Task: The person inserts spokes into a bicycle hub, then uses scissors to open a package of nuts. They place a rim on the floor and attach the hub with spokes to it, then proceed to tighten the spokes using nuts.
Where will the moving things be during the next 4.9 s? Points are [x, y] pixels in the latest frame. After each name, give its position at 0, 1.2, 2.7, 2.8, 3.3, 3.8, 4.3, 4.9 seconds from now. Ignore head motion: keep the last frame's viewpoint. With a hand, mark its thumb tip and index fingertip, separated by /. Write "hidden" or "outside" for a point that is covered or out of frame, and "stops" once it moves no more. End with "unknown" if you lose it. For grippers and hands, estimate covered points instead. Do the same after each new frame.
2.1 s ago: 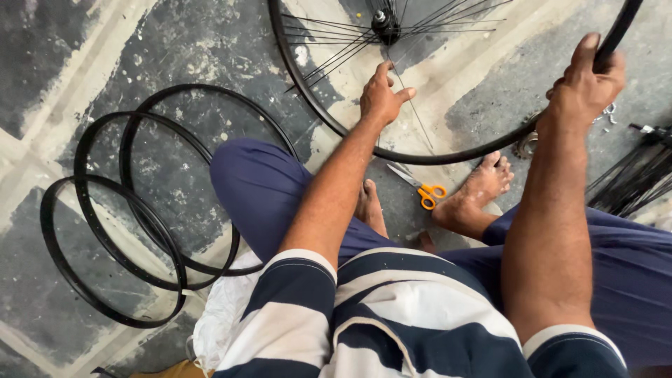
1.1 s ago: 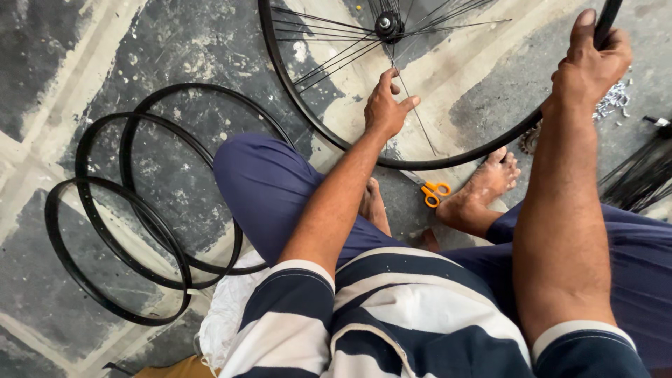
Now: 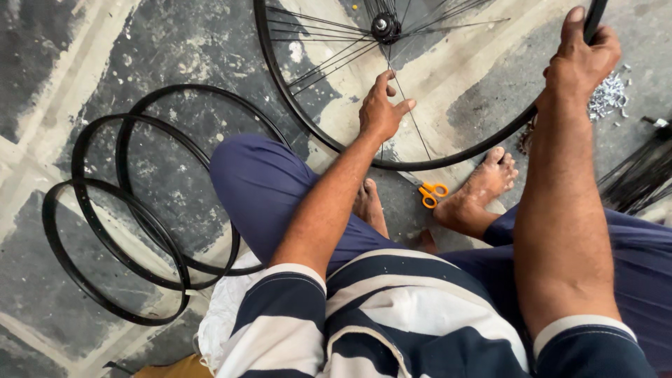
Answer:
black bicycle rim: [425, 11] [417, 1] [385, 11] [387, 15] [387, 11] [401, 6] [397, 12] [400, 7]
handful of silver spoke nuts: hidden hidden hidden [583, 116] [601, 134] [508, 151] hidden hidden
left hand: [413, 105]/[391, 74] [407, 103]/[387, 74] [407, 142]/[435, 108] [407, 144]/[434, 110] [403, 138]/[430, 107] [415, 129]/[443, 98] [420, 135]/[446, 100] [418, 136]/[447, 101]
right hand: [580, 8]/[576, 37] outside/[576, 9] [573, 119]/[580, 98] [581, 120]/[583, 109] [626, 116]/[618, 120] [520, 131]/[511, 132] [475, 141]/[476, 137] [475, 133]/[472, 131]

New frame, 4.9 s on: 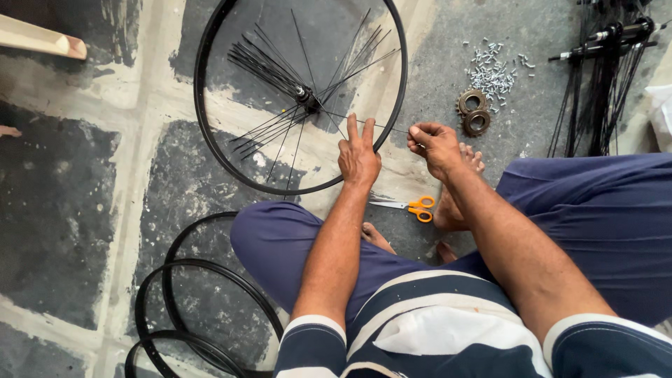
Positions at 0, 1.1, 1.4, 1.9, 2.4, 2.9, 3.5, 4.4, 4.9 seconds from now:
black bicycle rim: [300, 82] [298, 77] [299, 77] [297, 78] [298, 77] [295, 79] [295, 63] [304, 61] [304, 61]
handful of silver spoke nuts: hidden hidden hidden [419, 141] [419, 140] [417, 136] [425, 138] [436, 139] [436, 140]
left hand: [371, 155]/[371, 119] [369, 151]/[371, 117] [366, 147]/[371, 115] [365, 147]/[370, 114] [366, 146]/[368, 114] [367, 148]/[366, 113] [387, 136]/[373, 125] [394, 129]/[379, 120] [395, 128]/[379, 120]
right hand: [413, 130]/[411, 130] [412, 120]/[413, 134] [413, 119]/[413, 135] [414, 116]/[414, 133] [411, 117]/[414, 133] [409, 115]/[412, 133] [429, 115]/[424, 115] [423, 139]/[424, 133] [422, 137]/[422, 132]

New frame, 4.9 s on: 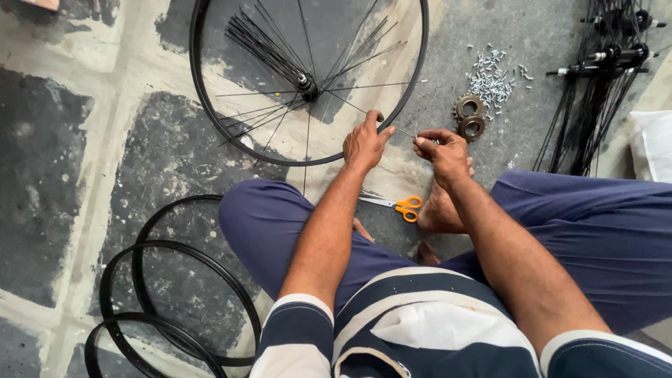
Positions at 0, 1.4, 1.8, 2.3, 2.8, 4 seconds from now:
black bicycle rim: [309, 48] [306, 46] [309, 43] [308, 48] [322, 73] [316, 80]
handful of silver spoke nuts: [433, 143] hidden [422, 149] [418, 153] [413, 138] [414, 140]
left hand: [394, 128]/[379, 117] [394, 126]/[377, 115] [394, 125]/[378, 114] [394, 125]/[378, 114] [400, 140]/[375, 118] [357, 154]/[357, 155]
right hand: [420, 139]/[420, 134] [418, 127]/[417, 142] [419, 124]/[414, 141] [421, 124]/[415, 141] [407, 121]/[406, 127] [402, 127]/[405, 133]

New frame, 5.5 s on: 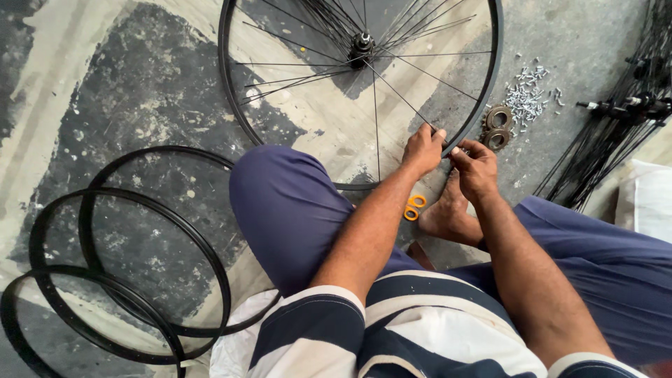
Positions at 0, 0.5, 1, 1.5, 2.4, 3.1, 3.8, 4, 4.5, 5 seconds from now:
black bicycle rim: [360, 53] [361, 55] [358, 50] [358, 52] [351, 54] [351, 64] [351, 40] [346, 37] stops
black hub with spokes: [361, 49] [361, 55] [360, 51] [359, 52] [349, 38] [352, 46] [345, 34] stops
handful of silver spoke nuts: hidden hidden hidden hidden hidden hidden [480, 140] [461, 134] [447, 135] hidden
left hand: [443, 131]/[434, 134] [445, 132]/[437, 136] [441, 129]/[432, 132] [441, 129]/[433, 132] [435, 121]/[424, 125] [431, 117]/[427, 127] [424, 113]/[424, 121] [422, 110]/[417, 125] [421, 117]/[415, 127] [419, 117]/[416, 128]
right hand: [453, 150]/[454, 144] [456, 152]/[456, 146] [454, 151]/[455, 147] [451, 150]/[452, 144] [438, 132]/[434, 130] [471, 113]/[468, 112] [485, 111]/[488, 114] [459, 113]/[459, 116] [442, 121]/[438, 116] [439, 117]/[435, 114]

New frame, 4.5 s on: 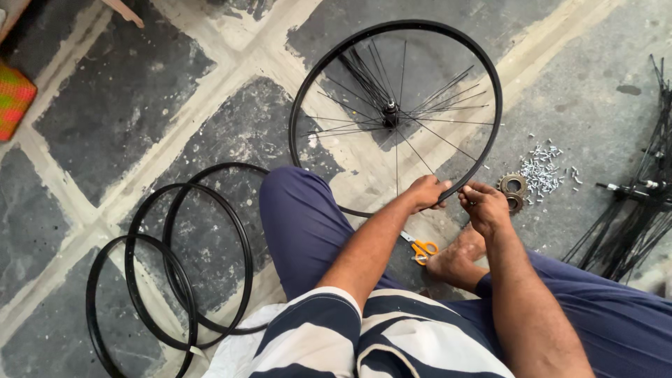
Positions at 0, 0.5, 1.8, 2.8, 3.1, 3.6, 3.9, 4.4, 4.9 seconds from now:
black bicycle rim: [395, 119] [395, 115] [400, 114] [408, 118] [408, 118] [409, 116] [402, 113] stops
black hub with spokes: [390, 114] [391, 113] [403, 107] [417, 106] [417, 106] [419, 104] [412, 109] stops
handful of silver spoke nuts: [471, 202] hidden hidden [486, 210] [486, 210] [486, 208] [482, 208] [475, 207] [469, 207]
left hand: [449, 184]/[444, 192] [447, 183]/[445, 192] [440, 189]/[435, 188] [469, 186]/[461, 183] [468, 186]/[460, 184] [470, 185]/[464, 189] stops
right hand: [467, 189]/[465, 185] [465, 185]/[462, 183] [478, 193]/[477, 197] [471, 207]/[474, 205] [471, 208]/[474, 206] [471, 205]/[474, 204] [473, 200]/[474, 200] [484, 196]/[472, 207] [480, 192]/[469, 202]

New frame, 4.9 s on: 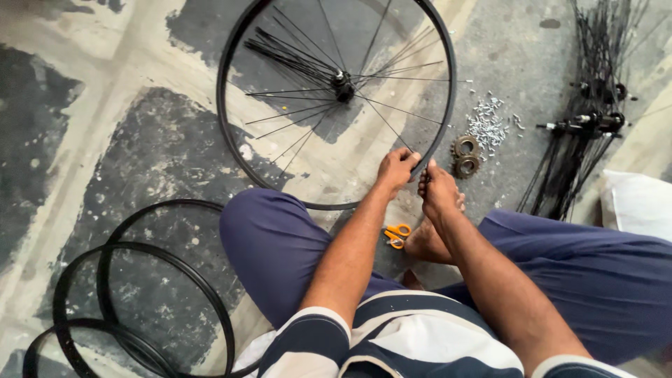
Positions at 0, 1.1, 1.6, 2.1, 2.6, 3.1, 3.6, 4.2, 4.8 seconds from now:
black bicycle rim: [336, 92] [342, 92] [347, 106] [347, 107] [341, 96] [340, 101] [339, 100] [339, 96] [337, 85]
black hub with spokes: [342, 86] [341, 89] [342, 98] [344, 100] [330, 103] [332, 102] [330, 104] [329, 98] [333, 85]
left hand: [418, 154]/[417, 162] [417, 157]/[414, 162] [338, 127]/[328, 117] [321, 94]/[320, 96] [303, 107]/[303, 109] [315, 114]/[310, 107] [289, 117]/[284, 111] [384, 171]/[383, 175] [399, 160]/[398, 163]
right hand: [433, 160]/[425, 173] [437, 158]/[424, 174] [420, 170]/[424, 176] [422, 173]/[425, 178] [411, 171]/[414, 175] [409, 172]/[412, 176] [409, 172]/[411, 175] [415, 156]/[415, 161] [439, 164]/[439, 158]

